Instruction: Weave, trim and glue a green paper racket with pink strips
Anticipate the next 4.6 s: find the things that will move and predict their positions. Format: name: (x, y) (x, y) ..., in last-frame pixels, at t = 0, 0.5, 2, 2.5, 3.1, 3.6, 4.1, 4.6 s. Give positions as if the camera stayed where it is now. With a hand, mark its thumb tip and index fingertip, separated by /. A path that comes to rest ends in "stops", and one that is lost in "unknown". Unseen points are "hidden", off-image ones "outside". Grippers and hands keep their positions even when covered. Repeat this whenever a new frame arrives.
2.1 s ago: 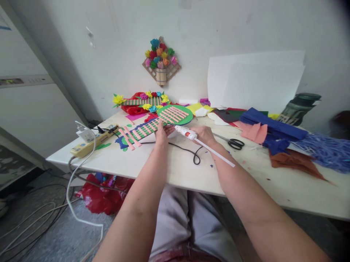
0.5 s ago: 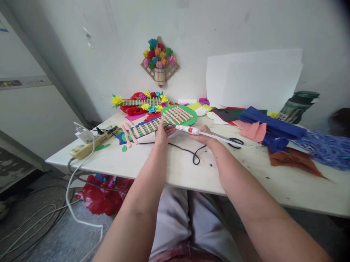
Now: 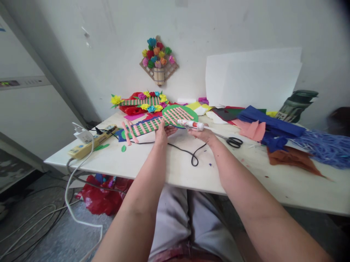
left hand: (163, 120)/(170, 123) (162, 119)/(168, 123) (163, 121)/(163, 120) (161, 120)/(161, 120) (162, 120)/(162, 120) (166, 120)/(166, 120) (161, 121)/(163, 122) (160, 121)/(162, 122)
right hand: (188, 133)/(189, 131) (193, 135)/(192, 134) (192, 132)/(194, 133) (195, 137)/(197, 136) (194, 137)/(196, 135) (193, 137)/(196, 136) (194, 133)/(196, 132) (196, 138)/(199, 137)

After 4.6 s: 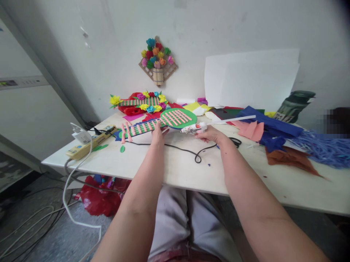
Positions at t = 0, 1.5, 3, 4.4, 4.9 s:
green paper racket with pink strips: (162, 122) (166, 122) (156, 118) (163, 117) (163, 117)
left hand: (159, 121)/(161, 122) (168, 121)/(168, 120) (155, 120)/(160, 122) (159, 118)/(166, 122) (159, 119)/(165, 122)
right hand: (195, 138)/(198, 137) (193, 136)/(196, 135) (191, 131)/(191, 129) (191, 126)/(190, 119) (182, 137)/(182, 139)

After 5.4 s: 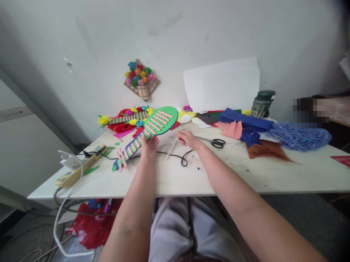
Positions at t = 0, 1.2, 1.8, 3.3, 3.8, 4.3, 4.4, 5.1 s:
white hot glue gun: (178, 135) (185, 132) (200, 122) (199, 122) (196, 123) (193, 124) (193, 124) (187, 126)
right hand: (176, 133)/(180, 138) (189, 137)/(190, 131) (191, 126)/(192, 127) (192, 129)/(192, 128) (190, 132)/(190, 131) (188, 133)/(188, 133) (188, 133)/(187, 134) (184, 135)/(184, 135)

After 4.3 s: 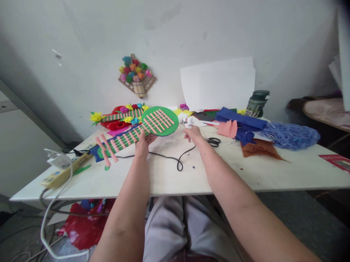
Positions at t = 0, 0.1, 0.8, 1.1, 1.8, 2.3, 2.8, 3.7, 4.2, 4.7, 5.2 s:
green paper racket with pink strips: (145, 129) (145, 129) (141, 129) (141, 128) (139, 129) (138, 129) (142, 130) (151, 129) (157, 134) (159, 135) (161, 131)
white hot glue gun: (189, 122) (189, 122) (183, 124) (181, 125) (178, 127) (174, 128) (170, 130) (200, 120) (202, 118) (197, 120) (201, 119)
right hand: (184, 132)/(184, 132) (183, 132)/(183, 132) (180, 134)/(180, 134) (178, 135)/(178, 135) (175, 137)/(176, 137) (172, 139)/(173, 139) (169, 140)/(169, 141) (191, 124)/(194, 123) (194, 121)/(194, 121) (189, 127)/(189, 123) (192, 125)/(193, 120)

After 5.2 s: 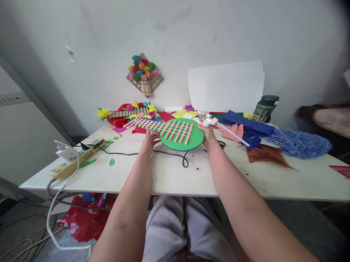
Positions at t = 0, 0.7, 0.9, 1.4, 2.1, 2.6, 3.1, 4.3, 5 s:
green paper racket with pink strips: (167, 130) (170, 123) (169, 122) (165, 122) (175, 127) (181, 122) (180, 118) (185, 121) (182, 119)
white hot glue gun: (207, 121) (208, 121) (205, 121) (200, 121) (205, 121) (209, 119) (203, 121) (205, 119) (201, 120)
left hand: (146, 127)/(158, 135) (160, 131)/(164, 138) (163, 134)/(164, 136) (161, 135)/(157, 136) (162, 140)/(161, 138) (158, 130)/(161, 138) (165, 136)/(165, 139) (159, 132)/(161, 136) (165, 135)/(167, 141)
right hand: (197, 126)/(199, 121) (197, 123)/(200, 118) (193, 123)/(197, 119) (190, 124)/(192, 120) (197, 125)/(196, 121) (198, 123)/(198, 120) (192, 122)/(199, 115) (195, 123)/(197, 123) (190, 124)/(194, 124)

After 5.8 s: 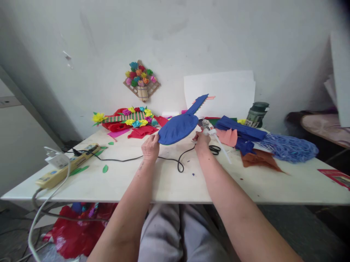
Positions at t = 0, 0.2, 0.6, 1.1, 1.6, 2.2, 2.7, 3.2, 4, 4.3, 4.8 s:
green paper racket with pink strips: (185, 122) (184, 120) (167, 111) (168, 113) (168, 111) (154, 108) (165, 114) (168, 117) (178, 121) stops
white hot glue gun: (208, 128) (207, 128) (203, 127) (204, 127) (198, 127) (181, 134) (179, 136) (180, 137) hidden hidden hidden
left hand: (157, 140)/(161, 135) (157, 140)/(159, 136) (157, 136)/(157, 137) (158, 138)/(161, 140) (155, 138)/(159, 140) (149, 136)/(153, 136) (154, 138)/(158, 140) (154, 139)/(158, 142) (159, 142)/(161, 146) (159, 141)/(160, 146) (162, 138)/(165, 146)
right hand: (197, 132)/(199, 130) (195, 131)/(199, 128) (192, 131)/(194, 129) (195, 126)/(195, 129) (189, 128)/(190, 131) (182, 140)/(182, 133) (184, 133)/(183, 136) (184, 130)/(185, 135) (187, 128)/(186, 137) (184, 135)/(188, 140) (175, 135)/(180, 141)

